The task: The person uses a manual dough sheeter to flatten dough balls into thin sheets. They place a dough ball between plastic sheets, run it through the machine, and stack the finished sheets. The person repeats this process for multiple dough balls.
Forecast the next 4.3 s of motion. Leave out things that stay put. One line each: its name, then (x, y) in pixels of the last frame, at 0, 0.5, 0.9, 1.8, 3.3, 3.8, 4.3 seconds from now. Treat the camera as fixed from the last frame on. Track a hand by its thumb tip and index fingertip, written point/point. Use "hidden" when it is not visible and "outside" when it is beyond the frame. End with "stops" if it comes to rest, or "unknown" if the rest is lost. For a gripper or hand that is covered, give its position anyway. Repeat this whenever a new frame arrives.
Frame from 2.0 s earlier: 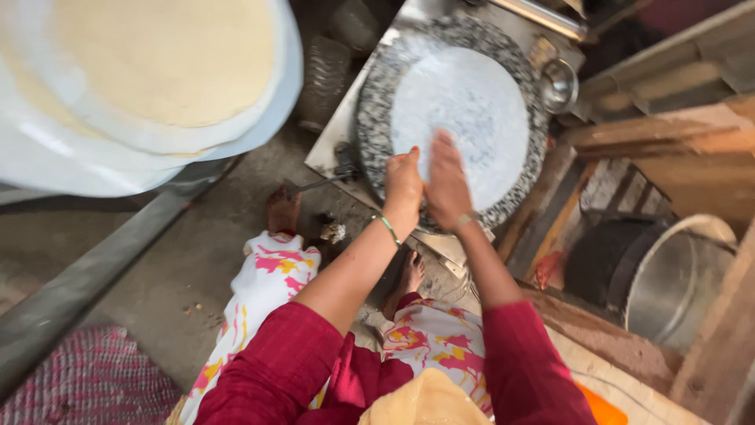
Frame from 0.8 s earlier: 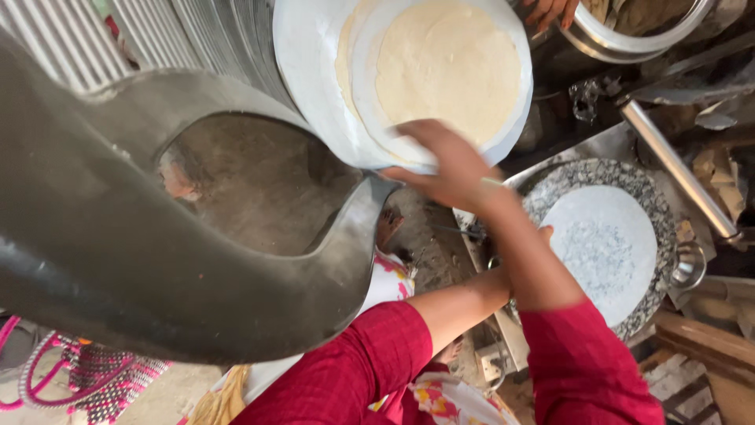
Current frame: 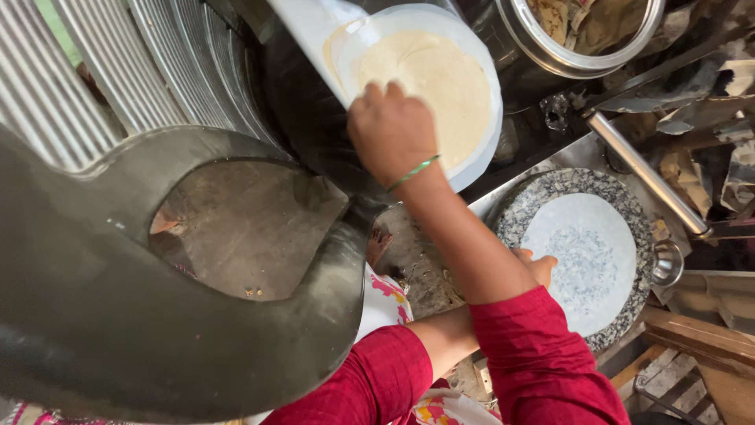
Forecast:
round translucent plastic sheet: (580, 262) (545, 291) (587, 263) stops
round white plastic sheet: (324, 41) (589, 136) outside (579, 360) (601, 351) (501, 267) (519, 207)
round translucent plastic sheet: (324, 41) (581, 133) (696, 423) (572, 355) (598, 351) (631, 389) (680, 421)
left hand: (522, 255)/(519, 253) (532, 250)/(538, 243) (544, 270)/(542, 273) (549, 307)/(550, 322) (558, 311)/(554, 313) (502, 245)/(500, 245) (482, 196)/(482, 194)
right hand: (357, 120)/(367, 122) (725, 220)/(684, 259) outside (535, 343)/(544, 354) (560, 351)/(571, 356) (632, 409)/(650, 409) outside

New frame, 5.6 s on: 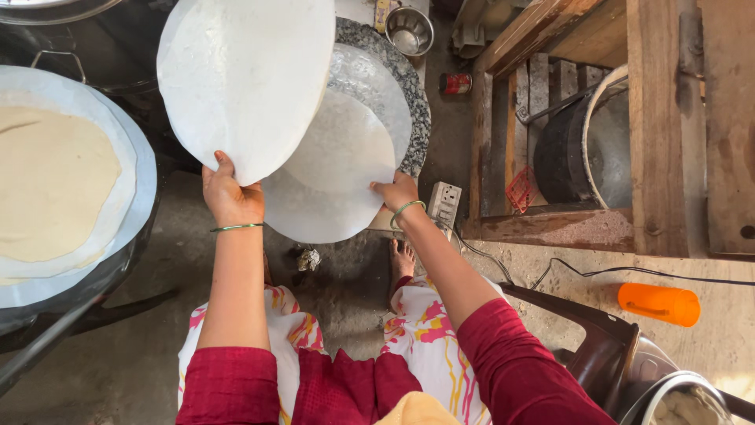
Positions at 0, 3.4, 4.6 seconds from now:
round white plastic sheet: (245, 80) hidden (214, 70)
round translucent plastic sheet: (327, 171) outside hidden
piece of dough: hidden outside (343, 101)
right hand: (374, 183)/(374, 180) outside (313, 113)/(333, 79)

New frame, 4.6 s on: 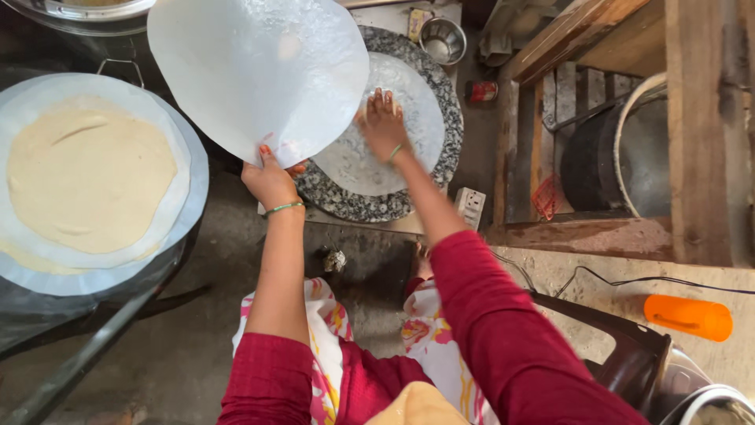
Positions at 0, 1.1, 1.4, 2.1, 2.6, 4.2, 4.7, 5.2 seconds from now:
round white plastic sheet: (260, 73) (269, 79) (274, 81) (382, 101) (361, 123) (367, 128) stops
piece of dough: (380, 104) (383, 119) (388, 118) (382, 122) stops
left hand: (264, 143)/(271, 133) (273, 142)/(279, 135) (277, 139)/(281, 130) (326, 169)/(349, 127) (332, 187)/(329, 145) unknown
right hand: (350, 115)/(370, 82) (367, 127)/(396, 101) (345, 129)/(365, 100) (458, 183)/(415, 197) (398, 181)/(378, 199) (359, 203)/(358, 202) (354, 201)/(352, 201) (423, 223)/(422, 214)

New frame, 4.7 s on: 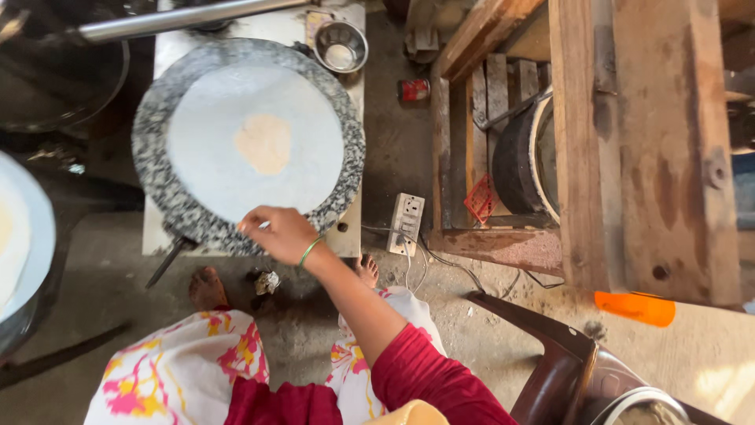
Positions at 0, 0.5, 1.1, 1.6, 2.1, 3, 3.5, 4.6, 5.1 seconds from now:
steel roller with lever handle: hidden hidden (229, 161) (283, 146) (248, 156) (238, 151) (233, 151) (232, 158) (236, 158)
brown wooden stick: hidden hidden (589, 375) (565, 389) (542, 379) (428, 284) stops
right hand: (241, 228)/(247, 225) (311, 249)/(319, 235) (558, 381)/(559, 382) (537, 422)/outside outside (430, 311)/(435, 306) (424, 302)/(426, 296) (433, 310)/(438, 307) (431, 314)/(434, 310)

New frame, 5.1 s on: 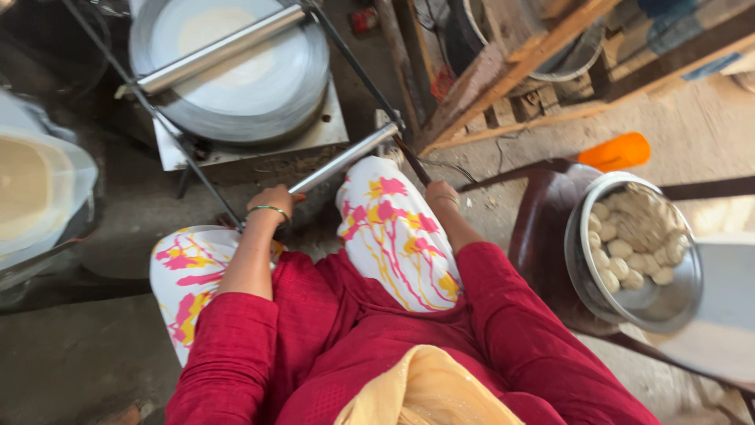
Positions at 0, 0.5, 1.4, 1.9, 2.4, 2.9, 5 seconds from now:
brown wooden stick: (415, 163) (416, 166) (448, 173) (544, 241) (558, 242) (558, 241) (536, 170)
right hand: (428, 188)/(431, 187) (424, 191)/(429, 190) (464, 212)/(470, 213) (550, 297)/(570, 283) (554, 294)/(577, 281) (554, 296)/(572, 284) (295, 90)/(302, 83)

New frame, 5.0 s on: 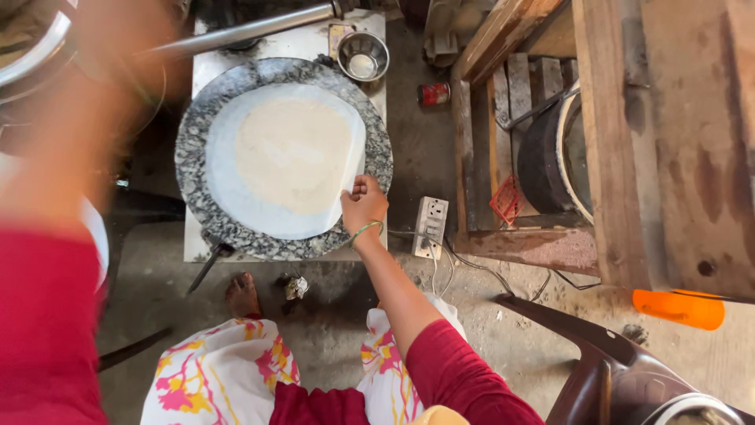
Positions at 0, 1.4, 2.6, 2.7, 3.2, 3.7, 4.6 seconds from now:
round translucent plastic sheet: (287, 163) (293, 147) (326, 114) (332, 96) (315, 86) (43, 209) (43, 209)
round white plastic sheet: (285, 161) (150, 206) (191, 202) (216, 195) (336, 214) (304, 183) (294, 142)
piece of dough: (293, 155) (292, 146) (329, 112) (333, 103) (317, 121) (31, 203) (31, 203)
right hand: (343, 190)/(353, 183) (298, 209)/(290, 195) (331, 175)/(331, 166) (349, 159)/(346, 153) (247, 106)/(233, 90) (83, 329)/(26, 324) (375, 169)/(401, 147)

